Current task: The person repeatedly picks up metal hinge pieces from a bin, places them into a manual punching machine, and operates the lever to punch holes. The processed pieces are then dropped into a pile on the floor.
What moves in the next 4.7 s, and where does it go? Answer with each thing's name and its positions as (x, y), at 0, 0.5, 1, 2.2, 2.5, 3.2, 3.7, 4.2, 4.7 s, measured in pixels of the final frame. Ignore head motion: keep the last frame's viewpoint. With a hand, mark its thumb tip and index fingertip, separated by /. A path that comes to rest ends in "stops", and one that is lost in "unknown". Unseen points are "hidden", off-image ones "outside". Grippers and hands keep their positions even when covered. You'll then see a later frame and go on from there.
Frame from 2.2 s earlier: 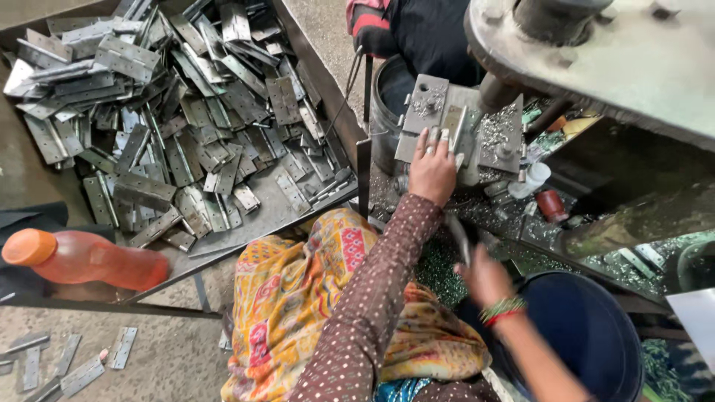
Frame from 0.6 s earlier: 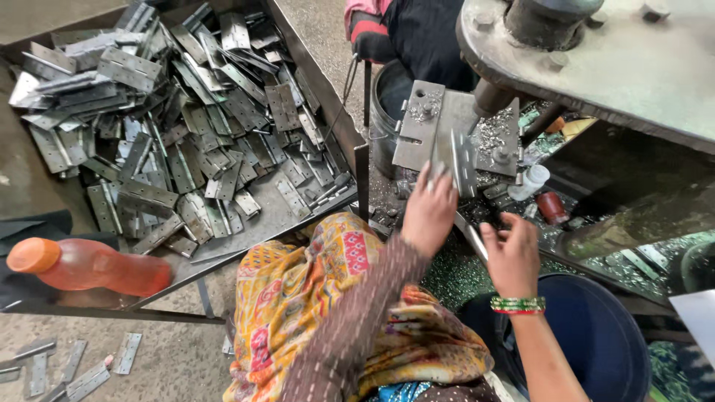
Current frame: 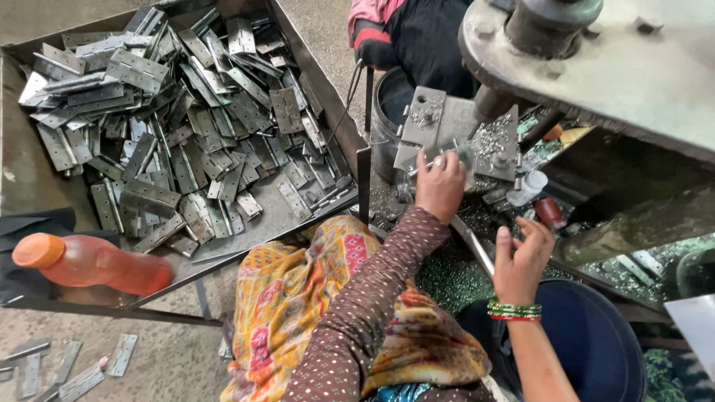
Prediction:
metal machine lever: (475, 246) (475, 246) (461, 242) (468, 235) (464, 251) (483, 239) (461, 227) (456, 234) (461, 233)
steel hinge: (444, 160) (458, 154) (457, 154) (464, 113) (469, 114) (462, 112) stops
steel hinge: hidden hidden hidden hidden hidden (207, 195) (223, 200) (397, 178) (450, 153)
left hand: (459, 172)/(455, 168) (452, 182)/(446, 169) (457, 172)/(448, 155) (458, 150)/(453, 150) (460, 160)/(458, 158) (223, 196)/(197, 185) (215, 200)/(207, 195) (403, 197)/(404, 187) (442, 185)/(439, 172)
right hand: (501, 232)/(519, 222) (489, 233)/(511, 222) (460, 271)/(482, 256) (464, 266)/(489, 258) (456, 281)/(478, 280) (501, 243)/(520, 238) (478, 243)/(496, 231) (463, 245)/(478, 234) (463, 245)/(479, 234)

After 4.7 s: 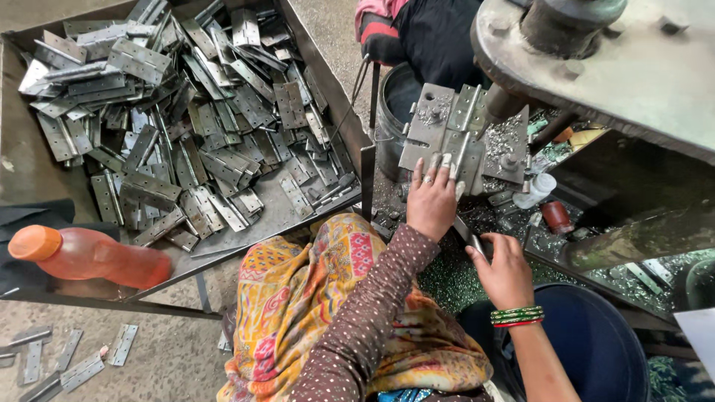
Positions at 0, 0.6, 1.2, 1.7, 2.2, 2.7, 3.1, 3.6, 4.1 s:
metal machine lever: (469, 237) (472, 233) (467, 245) (473, 241) (473, 235) (476, 233) (465, 247) (486, 250) (486, 250)
steel hinge: (470, 109) (471, 102) (475, 93) hidden hidden hidden hidden hidden hidden
steel hinge: (459, 156) (463, 149) (465, 136) (469, 128) (466, 124) (471, 116) (472, 110) (467, 197) (454, 151)
left hand: (451, 187)/(447, 175) (452, 179)/(450, 169) (459, 160)/(455, 154) (471, 158)/(462, 151) (461, 162)/(458, 157) (462, 153)/(461, 151) (462, 139)/(461, 138) (458, 218)/(460, 208) (461, 176)/(458, 172)
right hand: (470, 249)/(487, 238) (464, 262)/(486, 253) (464, 273)/(485, 268) (464, 271)/(490, 267) (463, 263)/(490, 257) (471, 262)/(495, 256) (457, 271)/(478, 273) (516, 227)/(532, 218) (517, 233)/(528, 226)

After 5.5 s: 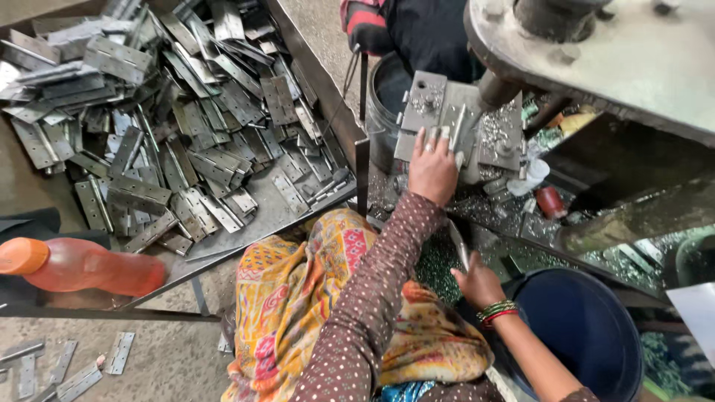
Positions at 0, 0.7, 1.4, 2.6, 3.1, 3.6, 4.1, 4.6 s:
metal machine lever: (458, 243) (466, 226) (461, 245) (484, 233) (464, 227) (463, 230) (465, 233) (466, 224)
steel hinge: (457, 128) (459, 119) (460, 110) hidden (458, 110) (458, 110) (461, 97) (460, 88)
steel hinge: hidden hidden hidden (211, 180) (239, 186) (448, 171) (454, 148) (455, 138)
left hand: (452, 158)/(445, 154) (454, 150)/(451, 145) (455, 144)/(450, 147) (223, 182)/(205, 172) (239, 212)/(230, 198) (426, 189)/(421, 172) (445, 173)/(441, 161) (456, 165)/(441, 154)
right hand: (453, 273)/(473, 260) (458, 253)/(485, 243) (456, 271)/(478, 259) (504, 228)/(523, 223) (477, 241)/(493, 234) (468, 245)/(482, 235) (469, 250)/(487, 236) (460, 255)/(484, 247)

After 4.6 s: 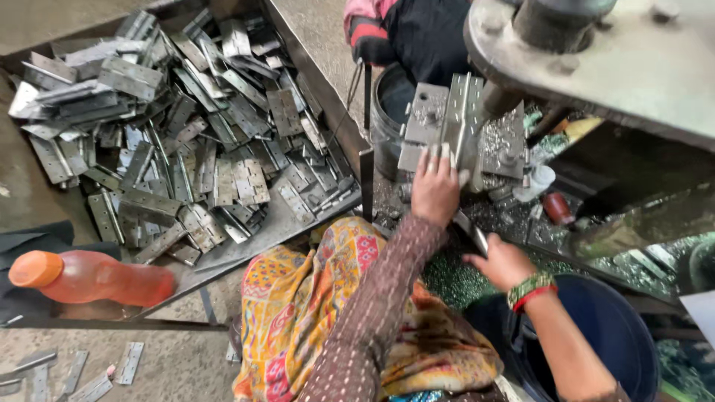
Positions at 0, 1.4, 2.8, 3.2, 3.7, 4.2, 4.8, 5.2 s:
metal machine lever: (474, 232) (462, 253) (482, 255) (482, 255) (467, 248) (462, 256) (464, 252) (466, 260)
steel hinge: (460, 147) (464, 125) (445, 166) (458, 181) (464, 153) (463, 156) (461, 134) (466, 129)
left hand: (462, 174)/(447, 163) (458, 167)/(454, 161) (473, 175)/(470, 167) (452, 201)/(444, 187) (461, 172)/(455, 161) (455, 176)/(450, 168) (452, 175)/(449, 164) (466, 162)/(459, 161)
right hand: (468, 264)/(492, 255) (456, 285)/(477, 274) (505, 237)/(524, 227) (496, 239)/(513, 230) (460, 276)/(483, 263) (456, 281)/(475, 272) (456, 286)/(479, 276) (462, 282)/(482, 274)

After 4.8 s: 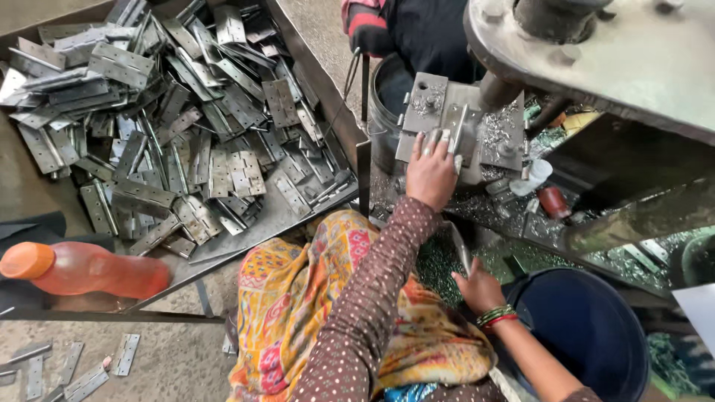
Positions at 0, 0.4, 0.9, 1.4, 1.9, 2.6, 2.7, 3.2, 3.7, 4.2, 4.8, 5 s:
metal machine lever: (460, 247) (462, 255) (465, 246) (474, 233) (480, 235) (470, 234) (472, 236) (473, 239) (467, 232) (460, 249) (470, 234) (460, 250)
steel hinge: (458, 128) (463, 123) (466, 108) (463, 113) (463, 113) (463, 113) (463, 113) (464, 103) (460, 101) (461, 109) (466, 94) hidden
steel hinge: (245, 174) (245, 174) (245, 174) (245, 174) (236, 174) (447, 157) (456, 164) (456, 156) (453, 150) (454, 157) (460, 133) (461, 120)
left hand: (449, 169)/(446, 159) (463, 157)/(456, 156) (461, 145)/(457, 143) (356, 170)/(352, 151) (247, 183)/(239, 175) (450, 183)/(436, 164) (462, 202)/(445, 181) (444, 181)/(445, 170) (445, 178)/(444, 167) (446, 178)/(444, 167) (457, 159)/(452, 153) (460, 153)/(456, 147)
right hand: (452, 281)/(475, 271) (458, 276)/(479, 269) (460, 270)/(482, 266) (492, 242)/(513, 236) (503, 248)/(522, 242) (470, 245)/(484, 235) (471, 248)/(485, 236) (470, 250)/(486, 238) (465, 257)/(487, 247) (461, 270)/(478, 263) (469, 257)/(493, 246) (459, 272)/(479, 264)

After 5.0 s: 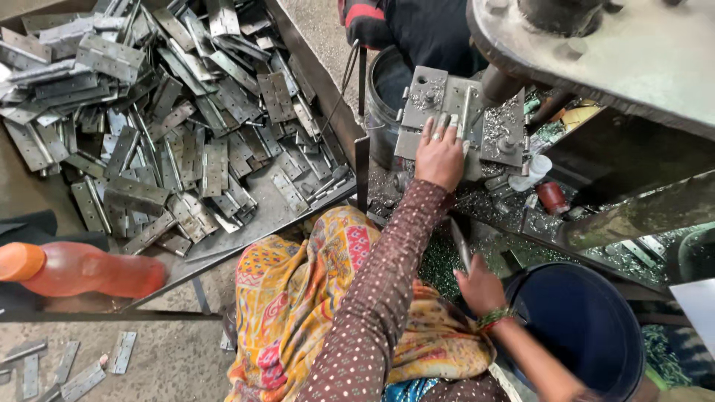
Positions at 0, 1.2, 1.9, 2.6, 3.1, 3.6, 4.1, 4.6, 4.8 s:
metal machine lever: (460, 243) (456, 249) (483, 249) (483, 249) (456, 246) (456, 249) (458, 252) (462, 241) (456, 244)
steel hinge: (464, 112) (464, 106) (474, 195) (451, 150) (457, 143) (456, 127) (459, 119) (464, 103) (459, 95)
left hand: (462, 145)/(458, 139) (454, 134)/(451, 133) (473, 199)/(474, 186) (451, 184)/(444, 167) (453, 170)/(450, 154) (450, 158)/(446, 154) (457, 155)/(454, 145) (461, 141)/(455, 144) (454, 144)/(449, 137)
right hand: (459, 265)/(479, 257) (453, 273)/(474, 263) (524, 224)/(540, 215) (509, 224)/(526, 214) (448, 272)/(471, 259) (450, 271)/(473, 256) (451, 275)/(474, 266) (460, 269)/(478, 262) (458, 274)/(472, 269)

